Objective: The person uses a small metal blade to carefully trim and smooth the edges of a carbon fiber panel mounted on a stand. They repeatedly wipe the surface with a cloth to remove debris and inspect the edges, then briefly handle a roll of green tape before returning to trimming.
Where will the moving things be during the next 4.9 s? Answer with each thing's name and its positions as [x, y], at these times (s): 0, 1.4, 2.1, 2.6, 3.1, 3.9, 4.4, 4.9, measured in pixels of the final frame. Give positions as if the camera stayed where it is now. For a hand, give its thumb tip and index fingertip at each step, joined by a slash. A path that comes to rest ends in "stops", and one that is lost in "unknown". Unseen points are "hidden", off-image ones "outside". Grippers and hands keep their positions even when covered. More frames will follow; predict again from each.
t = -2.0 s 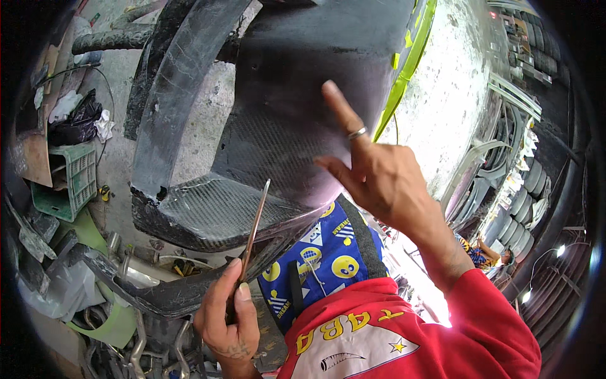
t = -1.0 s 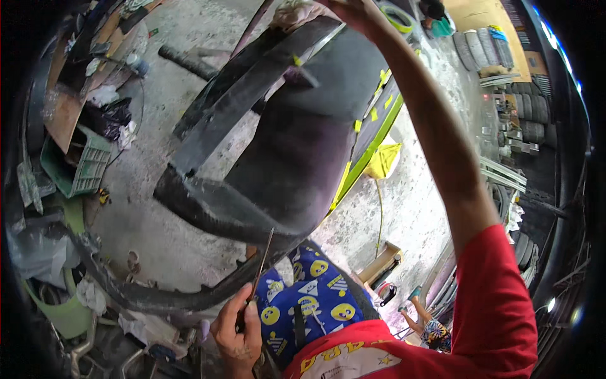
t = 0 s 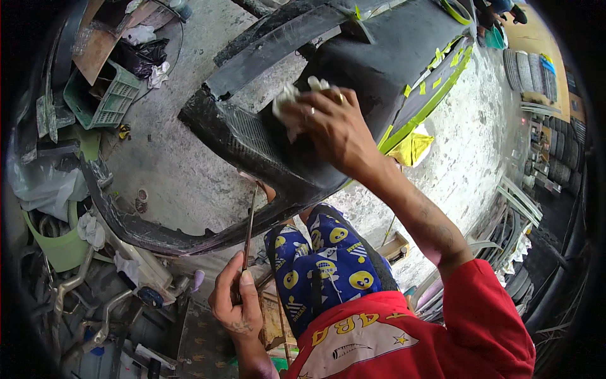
thin metal blade tool: [248, 237] [275, 206] [263, 193] [276, 181] [285, 174] stops
left hand: [244, 275]/[235, 257] [268, 242]/[263, 219] [247, 234]/[246, 209] [255, 217]/[264, 188] [259, 210]/[274, 179] [249, 211]/[270, 185] [252, 221]/[268, 181] [258, 214]/[270, 180]
right hand: [305, 125]/[283, 109] [422, 91]/[423, 75] [411, 128]/[404, 108] [258, 218]/[285, 166] [252, 224]/[290, 167] [251, 226]/[288, 167] stops

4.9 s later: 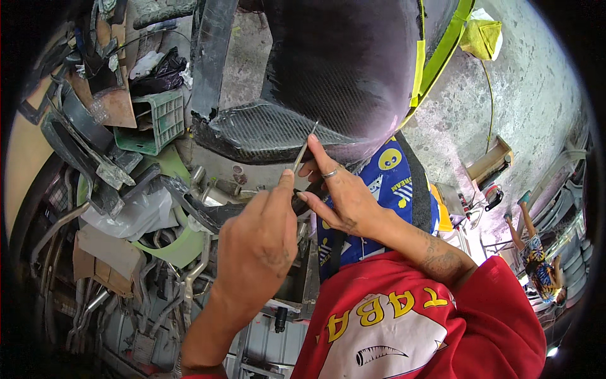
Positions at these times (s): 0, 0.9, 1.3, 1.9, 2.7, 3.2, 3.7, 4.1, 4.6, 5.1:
thin metal blade tool: [299, 157] [296, 157] [294, 159] [292, 161] [297, 153] [297, 156] [302, 169] [331, 160] [327, 161] [324, 158]
left hand: [289, 207]/[289, 170] [283, 198]/[288, 175] [283, 191]/[285, 170] [284, 188]/[287, 168] [291, 186]/[289, 168] [293, 176]/[295, 173] [306, 199]/[312, 184] [339, 187]/[344, 174] [333, 189]/[339, 180] [328, 182]/[336, 176]
right hand: [306, 199]/[314, 135] [308, 196]/[310, 131] [306, 196]/[309, 130] [307, 194]/[310, 128] [308, 187]/[315, 124] [314, 181]/[317, 119] [339, 183]/[328, 119] [353, 177]/[328, 110] stops

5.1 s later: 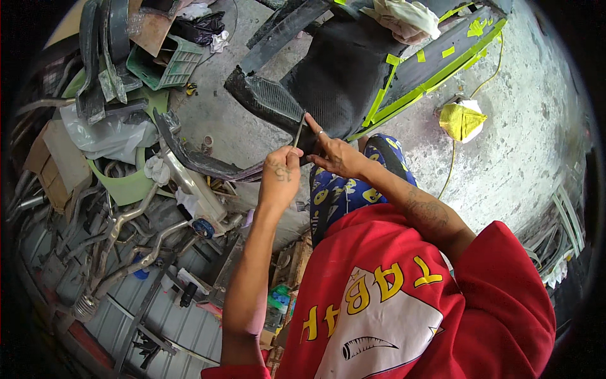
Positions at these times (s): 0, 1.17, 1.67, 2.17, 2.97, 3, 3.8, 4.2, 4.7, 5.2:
left hand: [294, 150]/[298, 152] [302, 154]/[305, 157] [303, 154]/[305, 161] [311, 154]/[314, 157] [305, 151]/[320, 154] [305, 150]/[320, 154] [300, 156]/[295, 146] [303, 154]/[300, 143] [303, 150]/[300, 140] [309, 150]/[305, 140]
right hand: [311, 160]/[311, 113] [316, 161]/[314, 113] [317, 160]/[314, 113] [320, 157]/[315, 111] [322, 157]/[313, 111] [322, 157]/[313, 111] [319, 140]/[314, 96] [321, 151]/[310, 112] [321, 153]/[312, 111] [323, 152]/[314, 110]

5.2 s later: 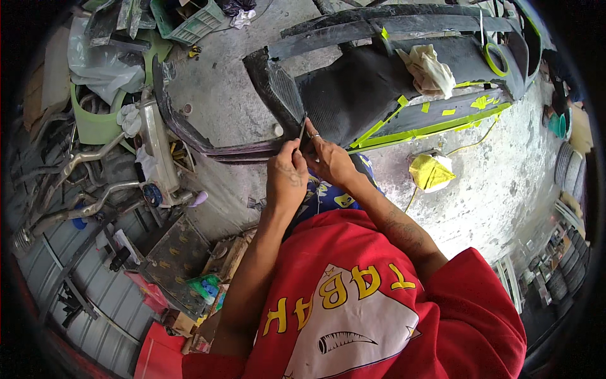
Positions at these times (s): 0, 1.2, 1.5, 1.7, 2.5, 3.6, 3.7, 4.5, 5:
left hand: [298, 151]/[297, 140] [304, 156]/[303, 144] [310, 153]/[308, 143] [308, 156]/[307, 147] [301, 146]/[299, 138] [308, 161]/[306, 150] [305, 159]/[304, 150] [297, 153]/[296, 144] [307, 152]/[306, 145]
right hand: [306, 157]/[313, 117] [325, 140]/[315, 105] [330, 138]/[327, 99] [331, 142]/[335, 102] [326, 139]/[314, 102] [331, 134]/[324, 97] [330, 133]/[323, 97] [323, 131]/[308, 108] [326, 128]/[311, 104]

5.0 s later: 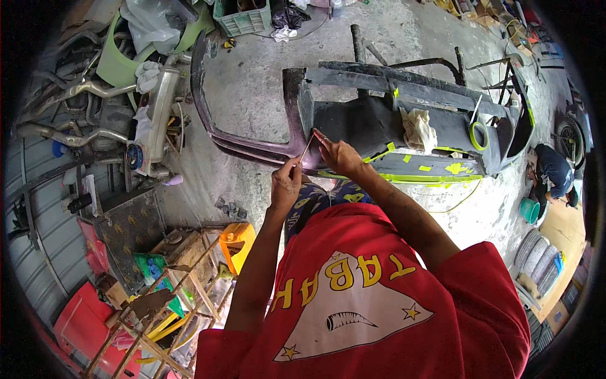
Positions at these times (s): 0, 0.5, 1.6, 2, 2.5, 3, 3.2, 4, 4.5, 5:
right hand: [320, 152]/[316, 129] [329, 156]/[335, 129] [320, 149]/[314, 131] [322, 145]/[319, 125] [323, 157]/[327, 153] [318, 149]/[312, 130] [318, 147]/[313, 129] [324, 145]/[323, 128] [318, 164]/[317, 147] [314, 169]/[312, 138]

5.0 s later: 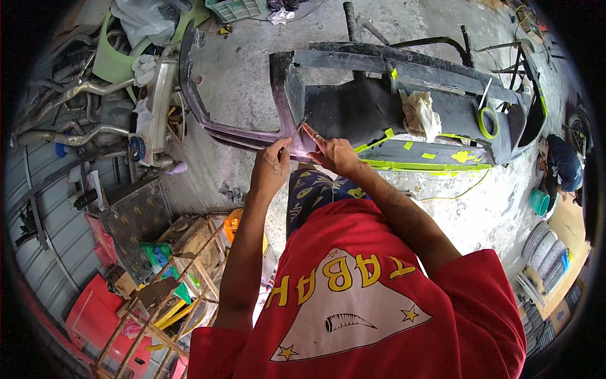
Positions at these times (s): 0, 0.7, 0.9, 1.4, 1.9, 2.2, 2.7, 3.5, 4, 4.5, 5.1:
left hand: [286, 150]/[287, 140] [277, 133]/[282, 128] [273, 132]/[278, 130] [276, 135]/[282, 130] [280, 150]/[284, 141] [277, 146]/[282, 137] [278, 139]/[284, 132] [276, 139]/[281, 135] [277, 142]/[282, 136] [282, 149]/[284, 142] [286, 155]/[287, 145]
right hand: [309, 155]/[307, 123] [309, 157]/[308, 124] [309, 156]/[309, 124] [310, 155]/[310, 122] [311, 154]/[309, 120] [310, 155]/[307, 121] [310, 155]/[306, 121] [309, 158]/[306, 122] [311, 158]/[307, 122] [309, 154]/[308, 119] [313, 153]/[319, 118]

